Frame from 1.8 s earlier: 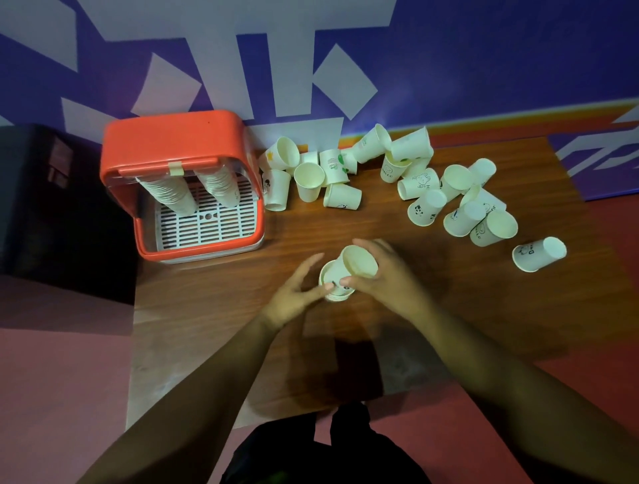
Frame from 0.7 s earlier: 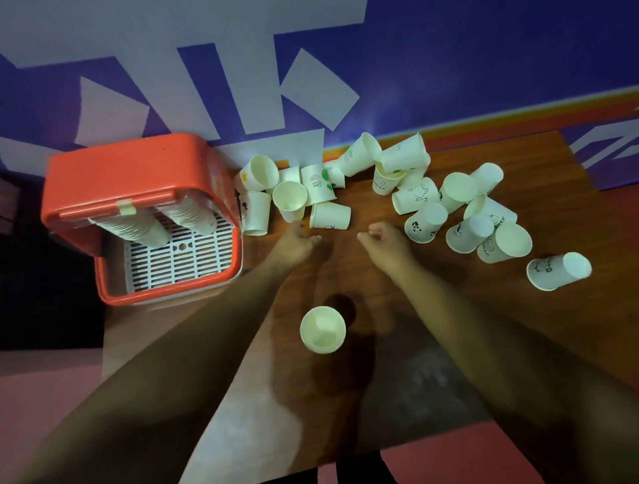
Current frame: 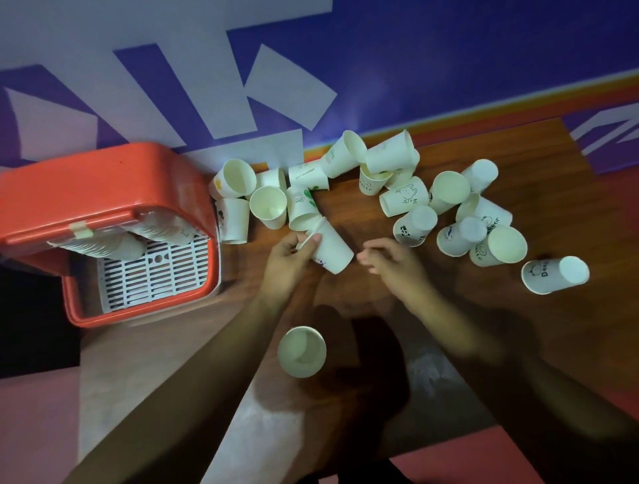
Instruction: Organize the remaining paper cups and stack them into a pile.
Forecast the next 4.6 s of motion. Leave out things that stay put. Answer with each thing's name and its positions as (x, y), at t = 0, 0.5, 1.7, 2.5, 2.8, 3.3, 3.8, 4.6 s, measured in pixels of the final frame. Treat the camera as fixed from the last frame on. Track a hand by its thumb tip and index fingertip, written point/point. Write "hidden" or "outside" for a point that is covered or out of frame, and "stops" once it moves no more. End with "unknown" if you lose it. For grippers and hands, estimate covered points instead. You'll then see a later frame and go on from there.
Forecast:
stack of paper cups with panda print: (302, 352) (302, 352) (302, 352) (302, 352) (302, 352) (302, 352) (302, 352) (297, 333)
white paper cup with dark lettering: (327, 245) (300, 291) hidden hidden hidden hidden hidden hidden
paper cup with panda print: (414, 226) (402, 234) (280, 373) (281, 344) (270, 346) (270, 346) hidden hidden
paper cup with green leaf print: (303, 208) (303, 208) (303, 208) (294, 213) (294, 219) (309, 265) (287, 333) (289, 341)
paper cup with yellow print: (270, 207) (270, 207) (270, 207) (270, 207) (270, 207) (270, 207) (269, 209) (276, 233)
left hand: (321, 236)/(316, 246) (302, 304)/(294, 269) (297, 380)/(276, 320) (313, 359)/(316, 304) (313, 364)/(319, 317) (272, 284)/(260, 257) (270, 232)/(258, 198) (273, 243)/(268, 242)
right hand: (364, 253)/(361, 246) (406, 243)/(420, 217) (330, 282)/(325, 284) (297, 209)/(317, 207) (293, 217)/(314, 212) (322, 264)/(342, 237) (284, 359)/(289, 294) (285, 362)/(290, 305)

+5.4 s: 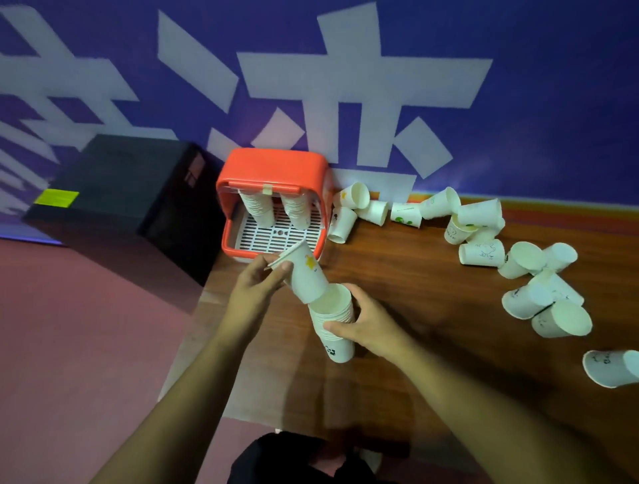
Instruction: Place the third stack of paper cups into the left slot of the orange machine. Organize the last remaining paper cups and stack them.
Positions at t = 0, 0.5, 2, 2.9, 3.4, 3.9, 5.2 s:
stack of paper cups with panda print: (334, 324) (261, 281) (252, 223) stops
paper cup with yellow print: (303, 272) (261, 250) (246, 213) (244, 210) hidden hidden hidden
paper cup with dog drawing: (611, 368) (611, 368) (611, 368) (611, 368) (611, 368) (617, 366) (497, 289)
paper cup with hello smiley print: (562, 320) (562, 320) (562, 320) (562, 320) (562, 320) (574, 322) (472, 317)
left hand: (290, 264)/(293, 261) (253, 255)/(257, 232) (235, 219)/(244, 213) (300, 279)/(299, 272) (525, 324)/(504, 308) (585, 339)/(596, 303) (501, 301)/(483, 258)
right hand: (328, 328)/(330, 291) (252, 278)/(268, 246) (250, 237)/(261, 219) (384, 300)/(398, 288) (578, 383)/(587, 379) (634, 365)/outside (521, 290)/(503, 292)

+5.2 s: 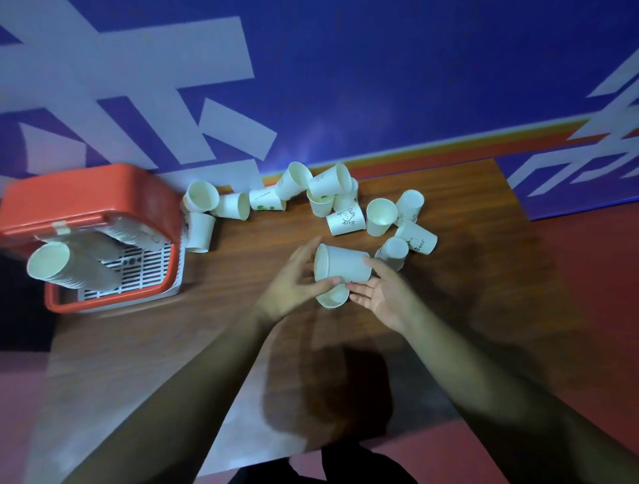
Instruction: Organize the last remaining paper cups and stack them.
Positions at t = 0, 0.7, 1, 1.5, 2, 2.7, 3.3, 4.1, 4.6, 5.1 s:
paper cup with dog drawing: (341, 264) (329, 295) (335, 291) (335, 291) hidden hidden hidden hidden hidden hidden
white paper cup with small drawing: (391, 253) (386, 257) (377, 262) (347, 239) (329, 280) (335, 293) hidden hidden hidden hidden
paper cup with deer drawing: (417, 237) (417, 237) (417, 237) (417, 237) (409, 236) (359, 260) (333, 284) (331, 298) (331, 298) hidden
paper cup with dog drawing: (345, 221) (345, 221) (345, 221) (345, 221) (345, 221) (345, 221) (349, 220) (311, 220) (287, 239) (288, 251)
paper cup with black print: (380, 217) (380, 217) (380, 217) (380, 217) (380, 217) (380, 217) (380, 217) (379, 216) (353, 234) (336, 295)
left hand: (339, 281)/(321, 237) (338, 316)/(334, 272) (341, 299)/(326, 258) (343, 245)/(332, 210) (338, 293)/(329, 258) (321, 256)/(310, 242) (339, 234)/(336, 208) (312, 236)/(301, 202) (291, 258)/(275, 223) (288, 268)/(281, 252)
right hand: (361, 259)/(354, 262) (389, 264)/(391, 243) (392, 265)/(392, 261) (367, 247)/(369, 246) (408, 249)/(425, 225) (360, 278)/(368, 257) (338, 301)/(339, 266) (379, 226)/(382, 211) (356, 245)/(364, 246) (328, 320)/(329, 262)

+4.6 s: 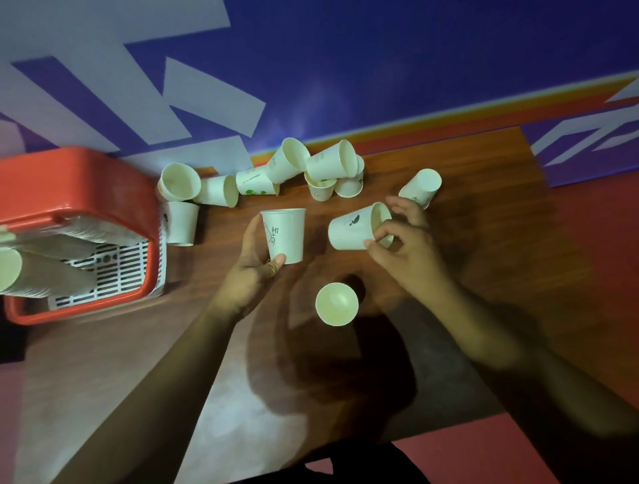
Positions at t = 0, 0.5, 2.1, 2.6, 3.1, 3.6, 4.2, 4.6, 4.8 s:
paper cup with hello smiley print: (336, 304) (336, 304) (336, 304) (336, 304) (336, 304) (336, 304) (336, 304) (338, 314) (300, 318)
paper cup with dog drawing: (284, 236) (285, 250) (338, 306) (338, 306) (338, 306) hidden hidden hidden hidden
paper cup with black print: (360, 228) (342, 302) hidden hidden hidden hidden hidden hidden hidden
white paper cup with faint print: (218, 191) (218, 191) hidden hidden (304, 256) (337, 308) hidden hidden hidden
paper cup with dog drawing: (420, 189) (420, 189) (420, 189) (398, 201) (376, 213) (372, 261) (319, 284) (333, 303) (296, 298)
left hand: (290, 261)/(269, 216) (287, 275)/(277, 252) unknown
right hand: (367, 245)/(377, 247) (335, 334)/(335, 266) (376, 238)/(402, 218) unknown

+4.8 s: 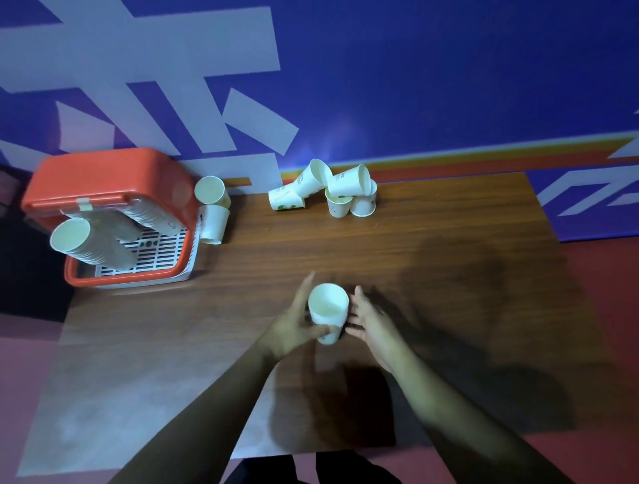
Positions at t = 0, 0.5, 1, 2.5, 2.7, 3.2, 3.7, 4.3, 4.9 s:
paper cup with hello smiley print: (304, 310) (215, 306) (173, 289) (190, 281) (182, 288) (204, 274) (257, 263) (268, 260) (281, 254)
paper cup with dog drawing: (298, 298) (196, 267) (148, 246) hidden hidden hidden hidden hidden hidden
white paper cup with dark marking: (213, 224) (213, 224) (212, 224) (185, 241) (178, 249) (206, 236) hidden hidden hidden
paper cup with yellow star: (212, 193) (212, 193) (212, 193) (212, 193) (212, 193) (221, 212) (268, 225) (279, 217) hidden
paper cup with green leaf print: (348, 182) (348, 182) (348, 182) (348, 182) (348, 182) (348, 182) (348, 182) (354, 175) (293, 215)

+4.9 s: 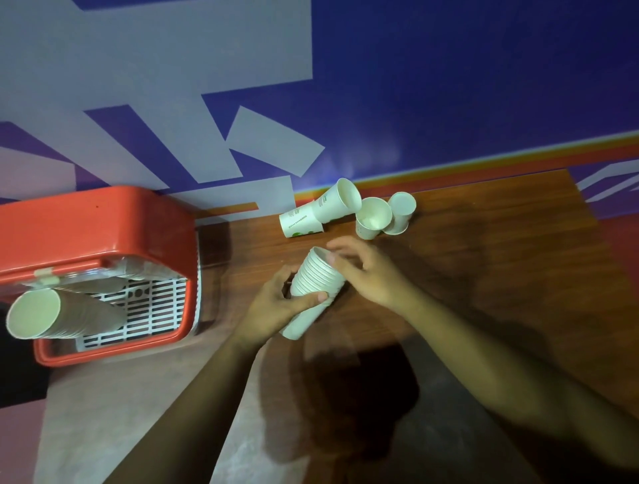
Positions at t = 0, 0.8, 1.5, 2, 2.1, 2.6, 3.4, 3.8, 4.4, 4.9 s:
paper cup with hello smiley print: (310, 302) (262, 311) (244, 318) (227, 328) (226, 326) (254, 306) (291, 303) (292, 295) (323, 311) (321, 316)
paper cup with gray-green print: (336, 202) (294, 243) (263, 272) (245, 282) (245, 284) hidden hidden hidden hidden hidden
paper cup with green leaf print: (301, 222) (301, 222) (298, 222) (282, 232) (272, 234) (288, 249) (315, 268) (312, 267) hidden hidden
paper cup with hello smiley print: (372, 218) (372, 218) (372, 218) (372, 218) (372, 218) (372, 218) (371, 216) (352, 222) (343, 268) (336, 272)
left hand: (328, 296)/(315, 273) (277, 300)/(262, 279) (258, 306)/(242, 282) (240, 316)/(225, 298) (240, 320)/(222, 298) (268, 304)/(252, 274) (306, 307)/(289, 279) (304, 302)/(286, 274) (325, 307)/(318, 278) (330, 307)/(319, 284)
right hand: (327, 258)/(323, 249) (310, 236)/(309, 230) (311, 212)/(322, 207) (288, 230)/(293, 225) (283, 228)/(284, 226) (298, 265)/(295, 257) (370, 229)/(375, 216) (370, 227)/(366, 223) (353, 275)/(346, 271) (377, 246)/(370, 245)

